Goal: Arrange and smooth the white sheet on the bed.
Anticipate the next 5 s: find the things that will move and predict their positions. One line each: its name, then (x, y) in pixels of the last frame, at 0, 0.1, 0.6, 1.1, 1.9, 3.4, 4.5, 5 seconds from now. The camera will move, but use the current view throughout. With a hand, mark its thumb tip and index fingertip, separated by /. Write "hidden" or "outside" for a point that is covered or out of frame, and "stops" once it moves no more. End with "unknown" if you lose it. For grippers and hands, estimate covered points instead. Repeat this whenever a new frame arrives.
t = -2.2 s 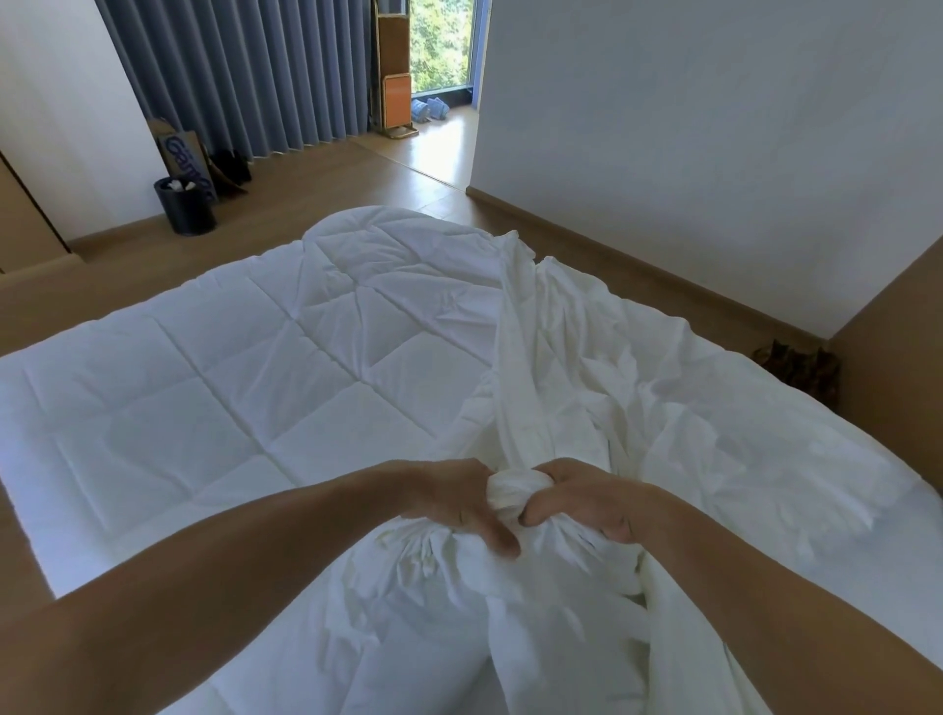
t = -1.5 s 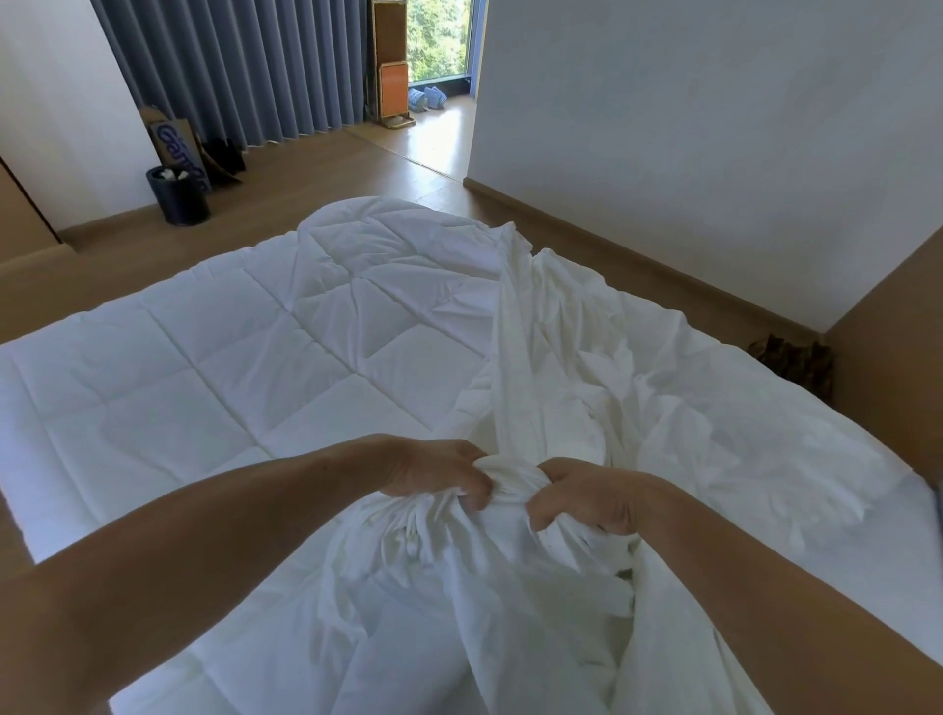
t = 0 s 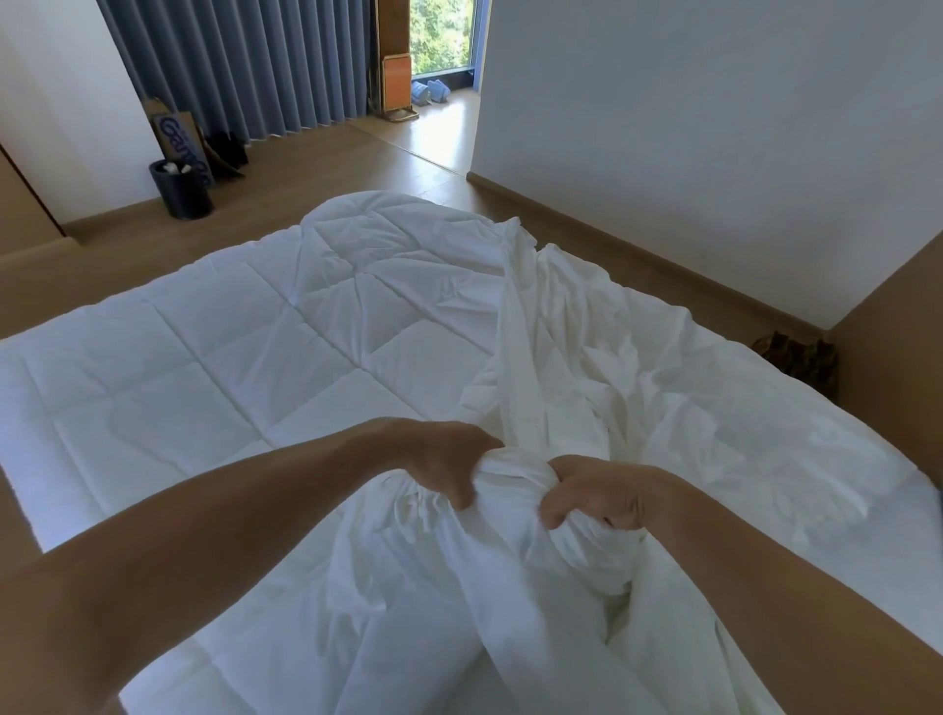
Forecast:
left hand: (469, 505)/(497, 474) (468, 511)/(499, 475) (484, 506)/(513, 499) (465, 523)/(495, 502) (470, 512)/(487, 479) (446, 537)/(482, 522) (490, 533)/(488, 506) (522, 487)/(496, 482)
right hand: (550, 529)/(528, 525) (553, 522)/(537, 520) (541, 524)/(520, 495) (534, 521)/(518, 515) (518, 507)/(504, 502) (526, 524)/(519, 503) (525, 527)/(520, 519) (524, 506)/(512, 485)

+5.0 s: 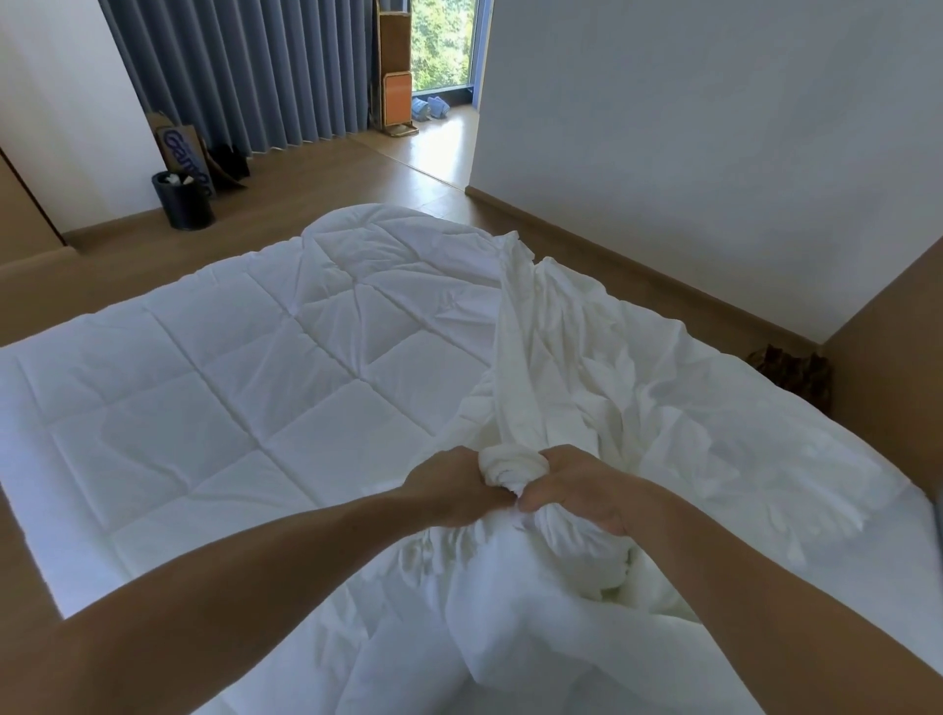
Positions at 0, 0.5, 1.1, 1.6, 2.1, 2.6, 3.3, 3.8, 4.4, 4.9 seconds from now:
left hand: (520, 497)/(495, 492) (439, 537)/(468, 525) (515, 508)/(505, 483) (452, 527)/(481, 510) (539, 520)/(538, 494) (468, 521)/(484, 505) (507, 511)/(509, 476) (475, 514)/(498, 496) (502, 485)/(509, 452) (487, 508)/(522, 495)
right hand: (522, 515)/(510, 495) (517, 527)/(517, 502) (523, 498)/(508, 478) (526, 529)/(517, 520) (537, 495)/(522, 495) (523, 527)/(538, 508) (502, 488)/(492, 473) (542, 542)/(529, 529) (526, 527)/(510, 494) (535, 509)/(523, 489)

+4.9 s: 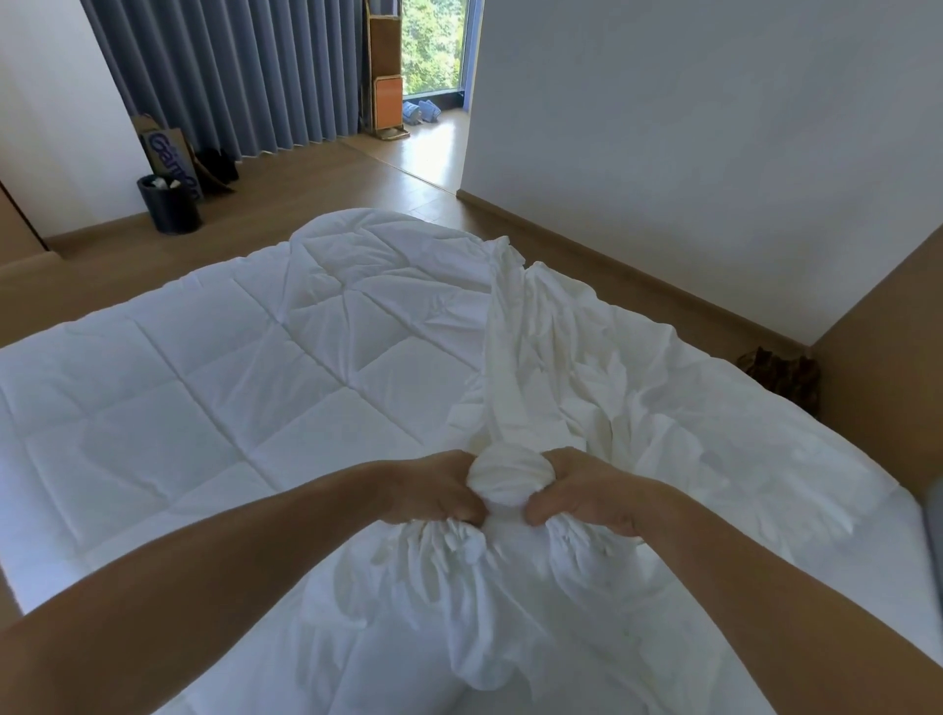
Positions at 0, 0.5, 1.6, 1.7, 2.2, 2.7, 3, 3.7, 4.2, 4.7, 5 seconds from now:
left hand: (473, 525)/(509, 511) (503, 511)/(501, 475) (485, 552)/(498, 520) (476, 549)/(484, 523) (473, 516)/(481, 506) (507, 550)/(505, 521) (477, 523)/(475, 515) (505, 537)/(510, 515) (513, 545)/(517, 523) (504, 513)/(514, 494) (499, 511)/(505, 499)
right hand: (522, 526)/(510, 504) (529, 550)/(510, 520) (526, 557)/(520, 538) (523, 549)/(511, 535) (525, 565)/(509, 530) (527, 535)/(501, 502) (533, 575)/(510, 538) (534, 533)/(510, 494) (540, 559)/(531, 542) (540, 560)/(520, 524) (549, 522)/(552, 501)

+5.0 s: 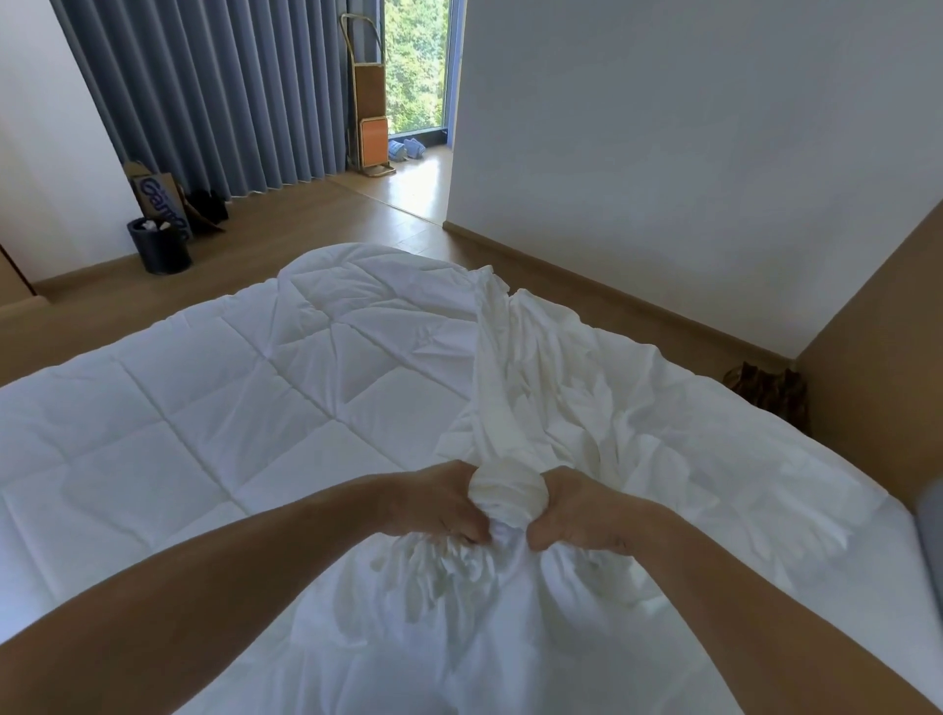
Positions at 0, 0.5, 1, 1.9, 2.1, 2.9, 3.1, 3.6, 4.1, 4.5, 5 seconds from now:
white sheet (duvet cover): (564, 456) (563, 472) (560, 473) (566, 469) (561, 474) (559, 476) (561, 473) (564, 477) (566, 462) (566, 469) (569, 458)
left hand: (480, 542)/(485, 529) (511, 549)/(503, 524) (472, 579)/(488, 563) (465, 575)/(503, 562) (475, 586)/(504, 567) (458, 580)/(478, 568) (483, 577)/(501, 551) (495, 562)/(483, 542) (472, 571)/(504, 556) (499, 547)/(493, 522) (482, 546)/(508, 528)
right hand: (531, 551)/(532, 530) (522, 577)/(503, 554) (517, 593)/(489, 559) (506, 579)/(487, 531) (514, 601)/(495, 556) (514, 600)/(487, 559) (513, 599)/(495, 558) (519, 590)/(492, 556) (520, 569)/(497, 529) (529, 569)/(498, 539) (520, 572)/(506, 511)

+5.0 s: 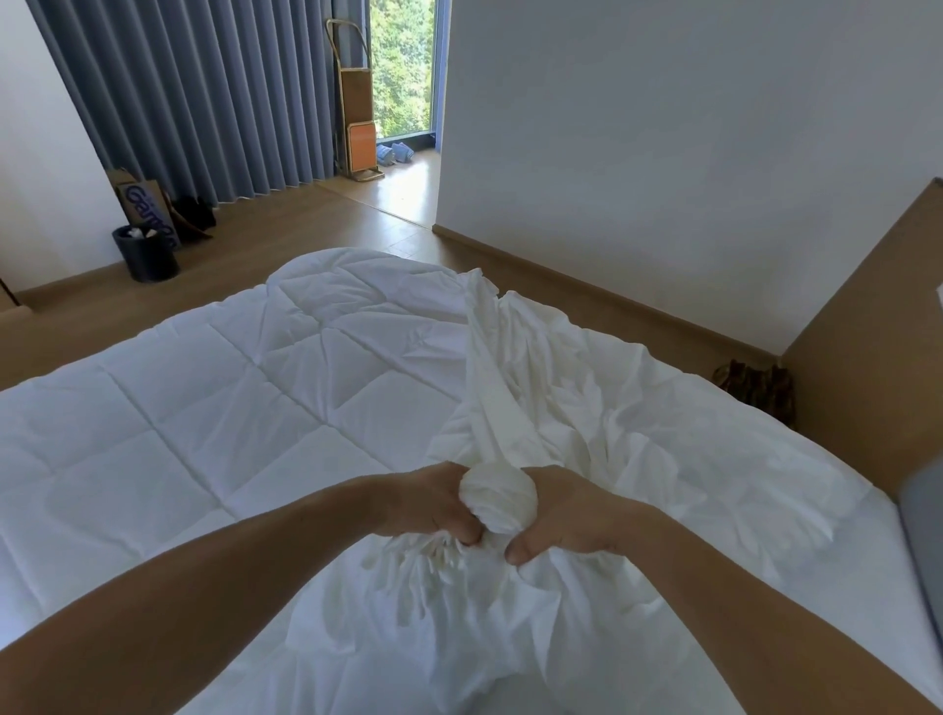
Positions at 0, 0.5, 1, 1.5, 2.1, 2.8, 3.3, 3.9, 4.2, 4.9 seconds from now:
white sheet (duvet cover): (554, 456) (563, 474) (630, 551) (647, 585) (612, 541) (612, 544) (548, 538) (477, 543) (458, 553) (525, 604)
white quilted duvet: (249, 444) (249, 444) (249, 444) (249, 444) (249, 444) (249, 444) (249, 444) (256, 499) stops
left hand: (470, 545)/(495, 526) (506, 562)/(508, 551) (572, 632)/(560, 607) outside/(583, 680) outside/(545, 632) outside/(454, 684) outside outside outside outside
right hand: (508, 569)/(493, 509) (506, 588)/(516, 523) (566, 609)/(552, 667) (547, 657)/(556, 657) (624, 642)/(621, 615) (559, 688)/(564, 646) outside/(477, 692) outside/(419, 702) outside/(407, 706) outside

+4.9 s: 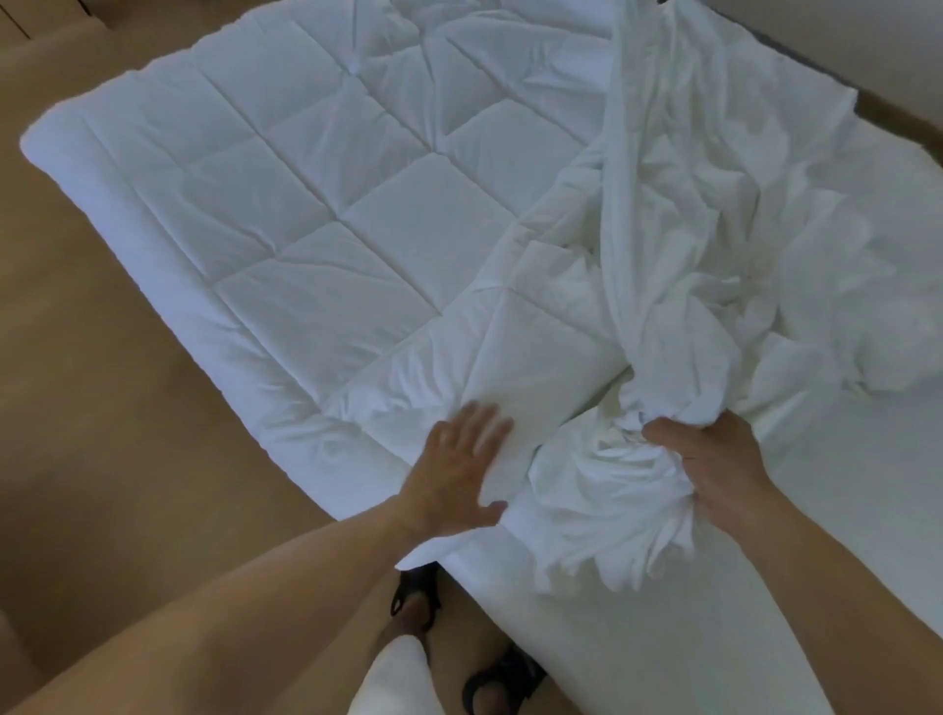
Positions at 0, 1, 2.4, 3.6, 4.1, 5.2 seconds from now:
white sheet (duvet cover): (715, 288) (927, 347) outside outside outside outside
white quilted duvet: (361, 229) (643, 278) (620, 12) (644, 6) (632, 7) (652, 6)
left hand: (503, 505)/(503, 418) (600, 328)/(609, 352) outside/(882, 339) (861, 339)/(865, 359) (879, 373)/(896, 391) (906, 357)/(892, 329)
right hand: (641, 430)/(652, 408) (933, 482)/outside outside outside (926, 441)/(892, 395) (902, 392)/(882, 382)

